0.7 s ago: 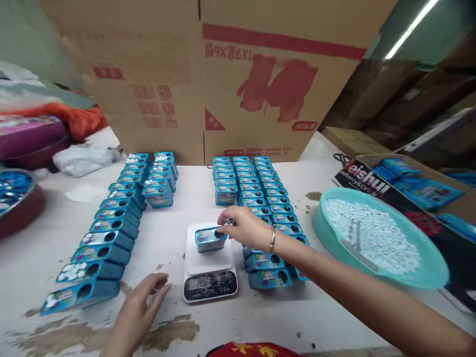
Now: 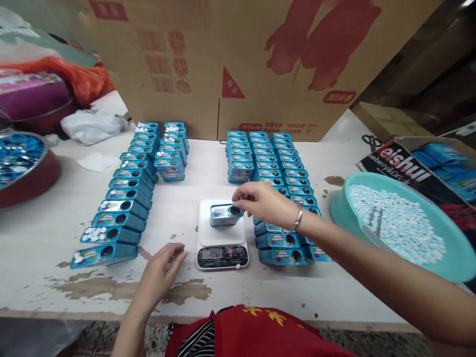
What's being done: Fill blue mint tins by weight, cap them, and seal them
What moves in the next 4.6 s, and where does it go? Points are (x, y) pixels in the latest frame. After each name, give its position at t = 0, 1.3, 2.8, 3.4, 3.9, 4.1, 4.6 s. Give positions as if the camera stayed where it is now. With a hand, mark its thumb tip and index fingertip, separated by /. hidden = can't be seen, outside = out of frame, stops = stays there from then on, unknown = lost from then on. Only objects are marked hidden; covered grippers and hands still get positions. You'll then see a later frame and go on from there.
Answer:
blue mint tin: (225, 214) (225, 214) (229, 212) (231, 212) (231, 212) (229, 210) (242, 174)
left hand: (186, 254)/(185, 251) (231, 280)/(230, 284) (220, 222)/(212, 192) (178, 236)/(169, 220) (187, 235)/(177, 216) (223, 224)/(223, 199) (238, 178)/(238, 163)
right hand: (236, 204)/(233, 207) (250, 210)/(248, 212) (259, 209)/(262, 218) (260, 207)/(262, 214) (257, 210)/(259, 218) (261, 213)/(265, 225) (298, 219)/(296, 235)

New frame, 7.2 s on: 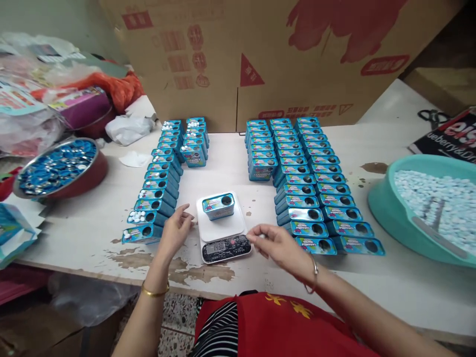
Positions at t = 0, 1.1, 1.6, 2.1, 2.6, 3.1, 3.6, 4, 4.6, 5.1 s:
blue mint tin: (219, 206) (219, 206) (219, 206) (219, 206) (219, 206) (219, 206) (219, 206) (219, 206) (229, 212) (216, 207)
handful of white mints: hidden hidden hidden hidden hidden hidden (256, 197) (246, 204) (246, 232) (249, 229)
right hand: (248, 234)/(247, 238) (411, 148)/(408, 144) (404, 182)/(399, 178) (416, 169)/(428, 172) (229, 195)/(223, 199) (228, 192)/(221, 198) (255, 194)/(257, 189) (246, 199)/(247, 195) (247, 213)/(244, 221) (245, 216)/(239, 218)

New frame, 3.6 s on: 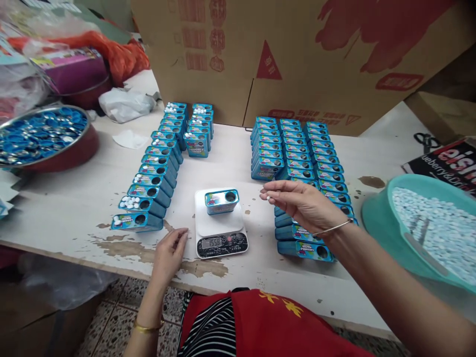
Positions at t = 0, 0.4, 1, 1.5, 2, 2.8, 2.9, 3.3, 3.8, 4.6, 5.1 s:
blue mint tin: (222, 201) (222, 201) (233, 209) (219, 202) (219, 197) (222, 197) (221, 196) (212, 197) (267, 169) stops
blue mint tin: (196, 144) (196, 144) (196, 144) (196, 144) (196, 144) (196, 144) (196, 144) (196, 144) (196, 144) (200, 132) (202, 131)
handful of white mints: (266, 196) (256, 203) (247, 231) (251, 228) (260, 256) (267, 257) (269, 253) hidden hidden hidden hidden
left hand: (187, 234)/(189, 232) (191, 230)/(189, 221) (217, 210)/(230, 200) (219, 209)/(215, 197) (207, 205)/(200, 180) (213, 199)/(211, 182) (218, 205)/(214, 182) (216, 205)/(215, 191) (263, 174)/(265, 163) (204, 136)/(201, 135) (213, 134)/(204, 137)
right hand: (268, 193)/(267, 187) (258, 196)/(257, 193) (249, 211)/(246, 219) (248, 214)/(242, 216) (253, 238)/(250, 248) (261, 242)/(249, 241) (262, 232)/(251, 240) (229, 182)/(222, 189) (256, 233)/(239, 244) (417, 256)/(402, 255) (364, 260)/(359, 259)

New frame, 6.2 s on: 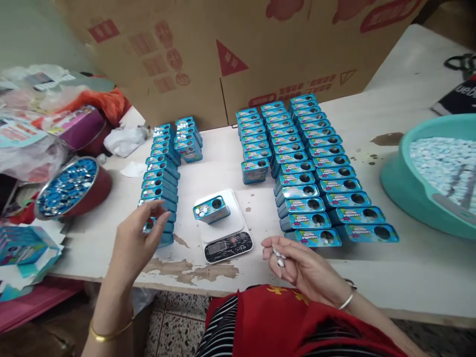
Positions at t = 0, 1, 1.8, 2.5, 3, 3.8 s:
blue mint tin: (211, 209) (211, 208) (259, 171) (258, 177) stops
blue mint tin: (188, 150) (188, 150) (188, 150) (188, 150) (192, 150) (213, 207)
handful of white mints: (280, 259) (258, 255) hidden hidden hidden hidden
left hand: (169, 216)/(166, 205) (202, 212)/(207, 212) (258, 177)/(262, 165) (228, 170)/(224, 139) (193, 152)/(191, 152) (272, 273)/(275, 261)
right hand: (273, 243)/(266, 246) (251, 240)/(244, 244) (247, 243)/(243, 254) (248, 237)/(243, 252) (254, 233)/(247, 243) (269, 236)/(261, 245)

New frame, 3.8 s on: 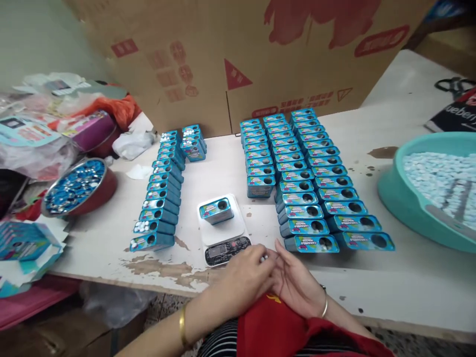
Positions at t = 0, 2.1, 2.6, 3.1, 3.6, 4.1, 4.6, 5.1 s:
left hand: (271, 276)/(275, 265) (203, 210)/(208, 198) (180, 224)/(183, 218) (185, 228)/(187, 223) (191, 242)/(195, 237) (190, 239)/(194, 236) (186, 239)/(189, 236) (221, 221)/(211, 191)

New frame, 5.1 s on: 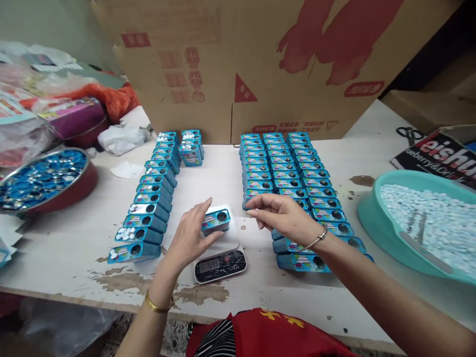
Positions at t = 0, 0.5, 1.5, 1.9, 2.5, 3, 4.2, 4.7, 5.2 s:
blue mint tin: (215, 221) (225, 216) (259, 203) stops
blue mint tin: (190, 155) (190, 155) (195, 156) (219, 220) (213, 218) stops
left hand: (222, 233)/(214, 200) (228, 224)/(229, 213) (199, 158)/(197, 159) (219, 222)/(216, 225) (172, 226)/(169, 218) (192, 245)/(194, 226) unknown
right hand: (247, 211)/(245, 211) (258, 198)/(251, 192) (325, 218)/(312, 220) (305, 238)/(297, 249) (303, 257)/(303, 270) (248, 234)/(253, 242) (391, 198)/(394, 183) (417, 193)/(408, 190) (388, 179)/(392, 176)

